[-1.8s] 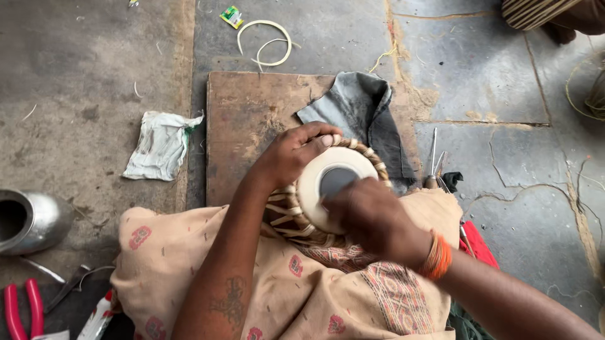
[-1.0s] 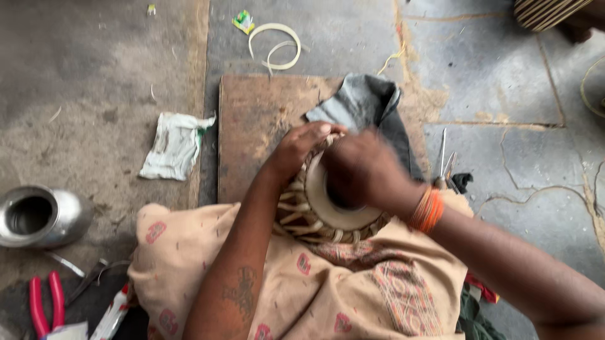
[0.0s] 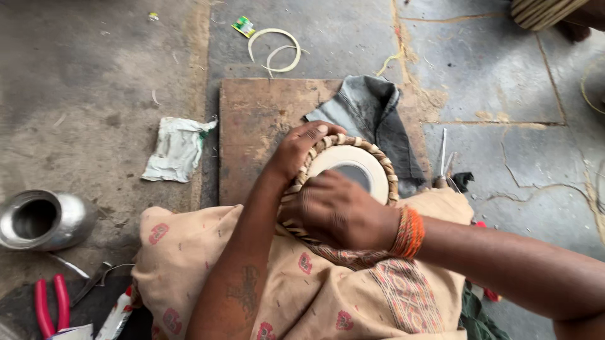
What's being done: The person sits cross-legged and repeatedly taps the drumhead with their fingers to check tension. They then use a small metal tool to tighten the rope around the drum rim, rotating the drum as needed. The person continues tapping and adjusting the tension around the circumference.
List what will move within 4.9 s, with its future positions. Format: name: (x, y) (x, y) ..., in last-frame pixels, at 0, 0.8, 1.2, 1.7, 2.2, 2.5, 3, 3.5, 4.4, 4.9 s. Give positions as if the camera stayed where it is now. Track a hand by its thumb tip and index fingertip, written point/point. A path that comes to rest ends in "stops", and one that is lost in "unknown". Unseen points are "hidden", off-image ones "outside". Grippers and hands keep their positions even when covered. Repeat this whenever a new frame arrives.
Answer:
left hand: (321, 131)/(338, 136) (320, 122)/(330, 136) (318, 129)/(333, 133) (322, 128)/(335, 135) (323, 127)/(335, 137) (326, 129)/(332, 132) (326, 131)/(324, 132) (335, 142)/(343, 131) (340, 141)/(341, 129) (340, 132)/(340, 128)
right hand: (317, 205)/(305, 193) (321, 172)/(312, 160) (318, 170)/(308, 160) (327, 185)/(322, 173) (330, 203)/(330, 194) (335, 184)/(338, 171) (343, 164)/(345, 155) (349, 180)/(341, 168) (354, 166)/(352, 143) (350, 187)/(345, 172)

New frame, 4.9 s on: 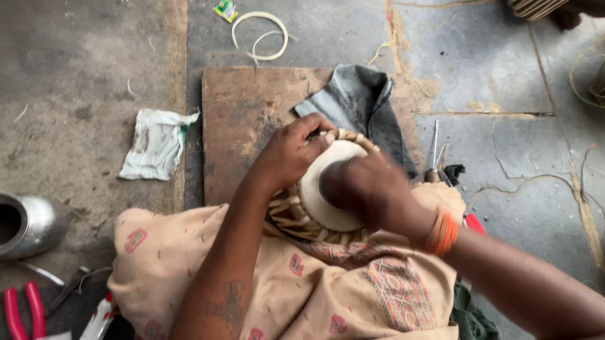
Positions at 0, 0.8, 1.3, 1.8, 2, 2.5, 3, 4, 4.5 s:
small dark rubbing stone: hidden hidden hidden hidden hidden hidden (336, 134) (326, 143) (332, 142)
left hand: (330, 137)/(330, 132) (329, 134)/(329, 135) (323, 129)/(327, 133) (322, 127)/(331, 132) (317, 123)/(325, 133) stops
right hand: (340, 198)/(335, 183) (337, 192)/(334, 181) (332, 173)/(319, 158) (323, 200)/(299, 186) (316, 168)/(307, 154) (315, 201)/(295, 186) (322, 155)/(317, 150) (303, 157)/(299, 145) (311, 189)/(302, 179)

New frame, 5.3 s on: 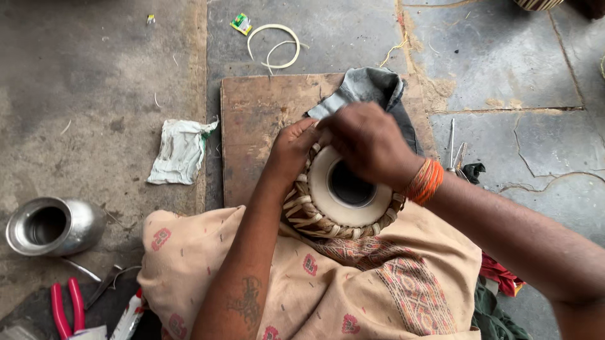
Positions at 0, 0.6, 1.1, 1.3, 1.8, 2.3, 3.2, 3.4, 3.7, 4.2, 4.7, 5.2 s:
small dark rubbing stone: (342, 142) (345, 135) hidden hidden hidden hidden (389, 151) (384, 150) (375, 149) (360, 148) (354, 143) (347, 138)
right hand: (325, 148)/(327, 143) (332, 161)/(326, 157) (322, 226)/(318, 215) (333, 151)/(334, 149) (331, 194)/(318, 182) (335, 171)/(338, 159) (358, 172)/(359, 166) (349, 210)/(347, 200) (339, 208)/(337, 199) (339, 172)/(339, 162) (329, 210)/(326, 197) (329, 155)/(325, 147)

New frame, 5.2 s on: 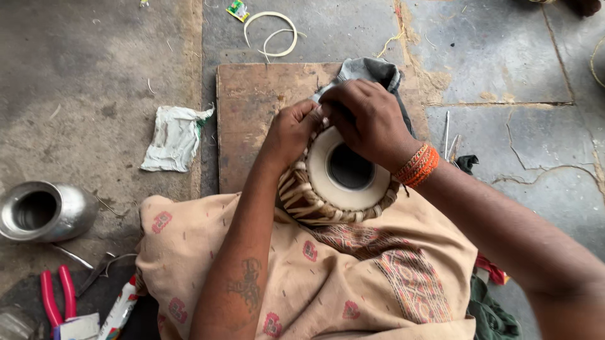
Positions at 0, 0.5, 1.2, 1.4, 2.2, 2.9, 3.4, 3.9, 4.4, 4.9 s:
right hand: (326, 133)/(323, 125) (318, 165)/(299, 156) (338, 154)/(337, 147) (341, 172)/(339, 158) (358, 157)/(351, 148) (353, 156)/(350, 145) (338, 181)/(328, 169) (341, 144)/(332, 133) (329, 169)/(313, 158) (334, 141)/(323, 125)

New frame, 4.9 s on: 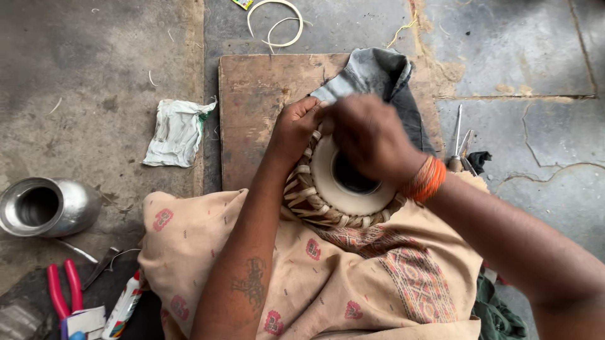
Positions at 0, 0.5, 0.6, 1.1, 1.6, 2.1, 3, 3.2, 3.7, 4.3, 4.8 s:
right hand: (332, 152)/(321, 136) (347, 184)/(332, 166) (335, 185)/(331, 181) (353, 144)/(354, 137) (361, 189)/(352, 175) (364, 155)/(363, 144) (334, 162)/(334, 152) (333, 186)/(334, 170) (334, 153)/(329, 144) (320, 189)/(310, 180) (320, 132)/(321, 126)

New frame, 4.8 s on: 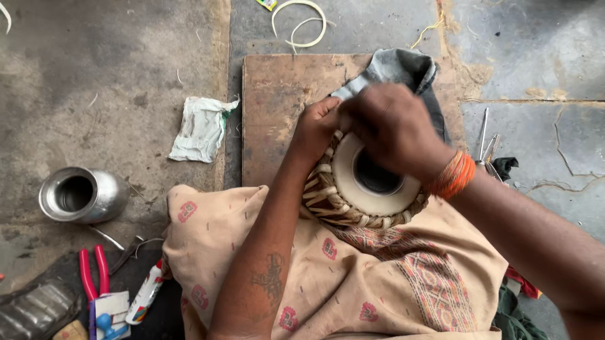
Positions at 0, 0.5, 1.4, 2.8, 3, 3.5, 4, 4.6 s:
small dark rubbing stone: (367, 126) hidden hidden hidden hidden hidden hidden (416, 138)
right hand: (344, 132)/(346, 126) (339, 187)/(336, 176) (341, 173)/(339, 159) (334, 198)/(337, 188) (345, 160)/(346, 148) (345, 178)/(335, 170) (365, 158)/(370, 147) (380, 160)/(386, 151)

